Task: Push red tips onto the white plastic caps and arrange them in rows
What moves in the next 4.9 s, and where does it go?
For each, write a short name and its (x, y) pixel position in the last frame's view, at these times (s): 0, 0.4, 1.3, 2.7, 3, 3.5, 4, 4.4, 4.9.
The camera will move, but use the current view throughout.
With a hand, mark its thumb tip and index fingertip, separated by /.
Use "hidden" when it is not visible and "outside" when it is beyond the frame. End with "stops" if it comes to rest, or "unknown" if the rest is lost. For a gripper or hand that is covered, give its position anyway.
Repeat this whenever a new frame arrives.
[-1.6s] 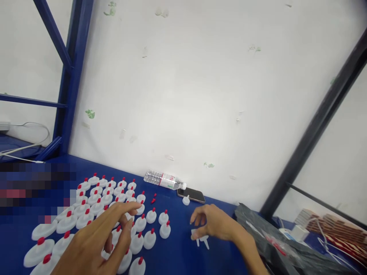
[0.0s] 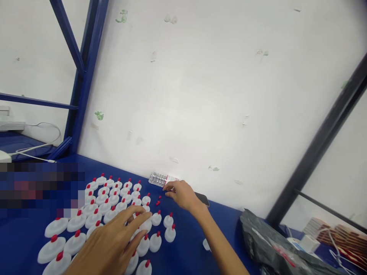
white plastic cap: (146, 224) (144, 223) (150, 219) (156, 205) (176, 195) (170, 205) stops
small red tip: (160, 197) (162, 198) (152, 205) (161, 194) (173, 189) (171, 200) hidden hidden hidden
left hand: (137, 225)/(152, 215) (138, 228)/(152, 215) (147, 225)/(149, 207) (143, 220)/(141, 199) (137, 219)/(141, 198) (137, 221)/(143, 203) (138, 222)/(144, 204) (138, 223)/(144, 206) (138, 221)/(146, 210)
right hand: (168, 195)/(163, 191) (164, 198)/(161, 201) (150, 205)/(149, 204) (154, 203)/(159, 194) (167, 194)/(172, 190) (168, 201)/(171, 201) (167, 198)/(171, 194) (160, 203)/(158, 200) (159, 202)/(156, 207)

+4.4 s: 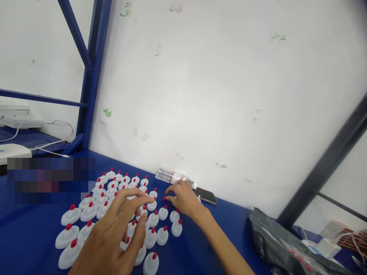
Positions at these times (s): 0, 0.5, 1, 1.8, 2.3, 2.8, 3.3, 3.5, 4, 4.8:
white plastic cap: (218, 244) (218, 244) (218, 244) (216, 231) (166, 240) (164, 239) (160, 240) (177, 223) (186, 214) (180, 216)
small red tip: (165, 198) (163, 198) (169, 190) hidden hidden (169, 224) (168, 229) (184, 210) stops
left hand: (144, 216)/(151, 200) (144, 214)/(152, 204) (145, 215)/(152, 204) (147, 217)/(153, 206) (145, 241)/(178, 236) (165, 235)/(160, 235) (171, 242)/(162, 241) (167, 241)/(167, 226) (155, 235)/(156, 246) (155, 239)/(156, 251)
right hand: (166, 198)/(164, 195) (166, 197)/(162, 202) (172, 191)/(170, 194) (217, 238)/(211, 235) (171, 252)/(164, 241) (164, 231)/(165, 223) (160, 235)/(161, 227) (178, 213)/(179, 210) (184, 206)/(184, 206) (178, 211)/(179, 212)

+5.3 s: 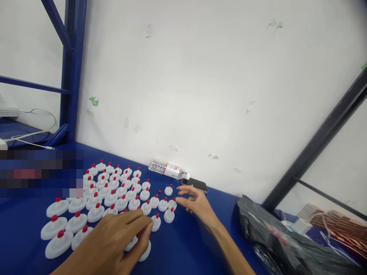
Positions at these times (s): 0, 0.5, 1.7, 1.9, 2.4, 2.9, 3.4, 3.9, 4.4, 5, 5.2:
white plastic cap: (189, 192) (189, 194) (122, 198) (123, 200) (137, 212) (140, 218) (139, 219) (143, 220) (143, 220) (146, 224) (146, 224)
small red tip: (160, 192) (160, 192) (159, 186) (159, 185) (158, 197) (152, 209) (156, 216) (157, 216) (157, 213) (156, 210) (156, 209)
left hand: (148, 225)/(148, 238) (147, 225)/(147, 237) (145, 208)/(143, 192) (145, 208)/(144, 193) (146, 214)/(148, 193) (151, 218)/(154, 196) (155, 223)/(161, 196) (157, 226)/(168, 195) (159, 226)/(160, 201) (159, 233)/(164, 201) (160, 233)/(164, 201)
right hand: (177, 197)/(178, 188) (191, 190)/(189, 190) (164, 190)/(158, 190) (164, 186)/(158, 186) (156, 197)/(156, 198) (149, 208)/(149, 209) (156, 206)/(149, 210) (163, 212)/(152, 208) (149, 213)/(146, 210) (145, 219)/(153, 219) (145, 217)/(152, 218)

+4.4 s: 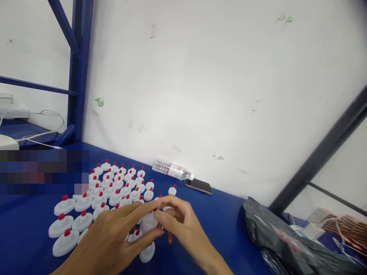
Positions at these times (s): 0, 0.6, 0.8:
left hand: (163, 227)/(164, 201) (164, 234)/(169, 202) (164, 235)/(169, 202)
right hand: (154, 214)/(150, 210) (149, 220)/(158, 219) (150, 218)/(157, 219)

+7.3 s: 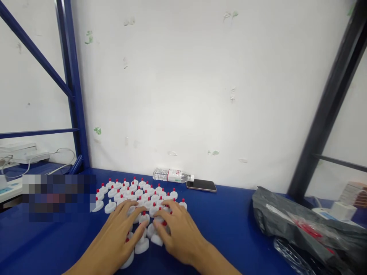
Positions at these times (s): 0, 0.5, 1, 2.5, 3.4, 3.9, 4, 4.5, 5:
left hand: (142, 223)/(146, 209) (172, 197)/(165, 210) (173, 191)/(164, 201) (175, 197)/(174, 202) (166, 182)/(169, 186) (169, 193)/(166, 187) (170, 196)/(167, 190) (167, 190)/(165, 186) (169, 185)/(165, 184)
right hand: (155, 225)/(152, 216) (179, 196)/(179, 200) (189, 187)/(184, 192) (195, 199)/(198, 207) (201, 199)/(203, 202) (203, 189)/(203, 196) (196, 186)/(195, 188) (165, 189)/(168, 189) (175, 178)/(175, 185)

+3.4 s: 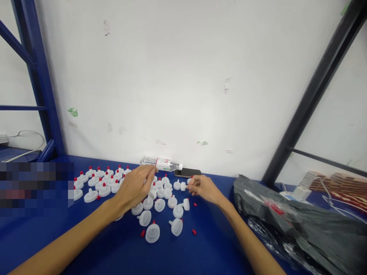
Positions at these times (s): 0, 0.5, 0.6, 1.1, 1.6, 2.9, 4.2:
left hand: (153, 170)/(157, 175) (156, 182)/(154, 176) (158, 184)/(154, 179) (154, 179)/(152, 175) (157, 174)/(153, 173) (155, 171)/(154, 167) (156, 172)/(156, 170)
right hand: (188, 187)/(190, 190) (190, 178)/(190, 184) (184, 174)/(183, 176) (152, 178)/(155, 178) (163, 167)/(163, 174) (167, 176)/(165, 175) (160, 167)/(160, 172)

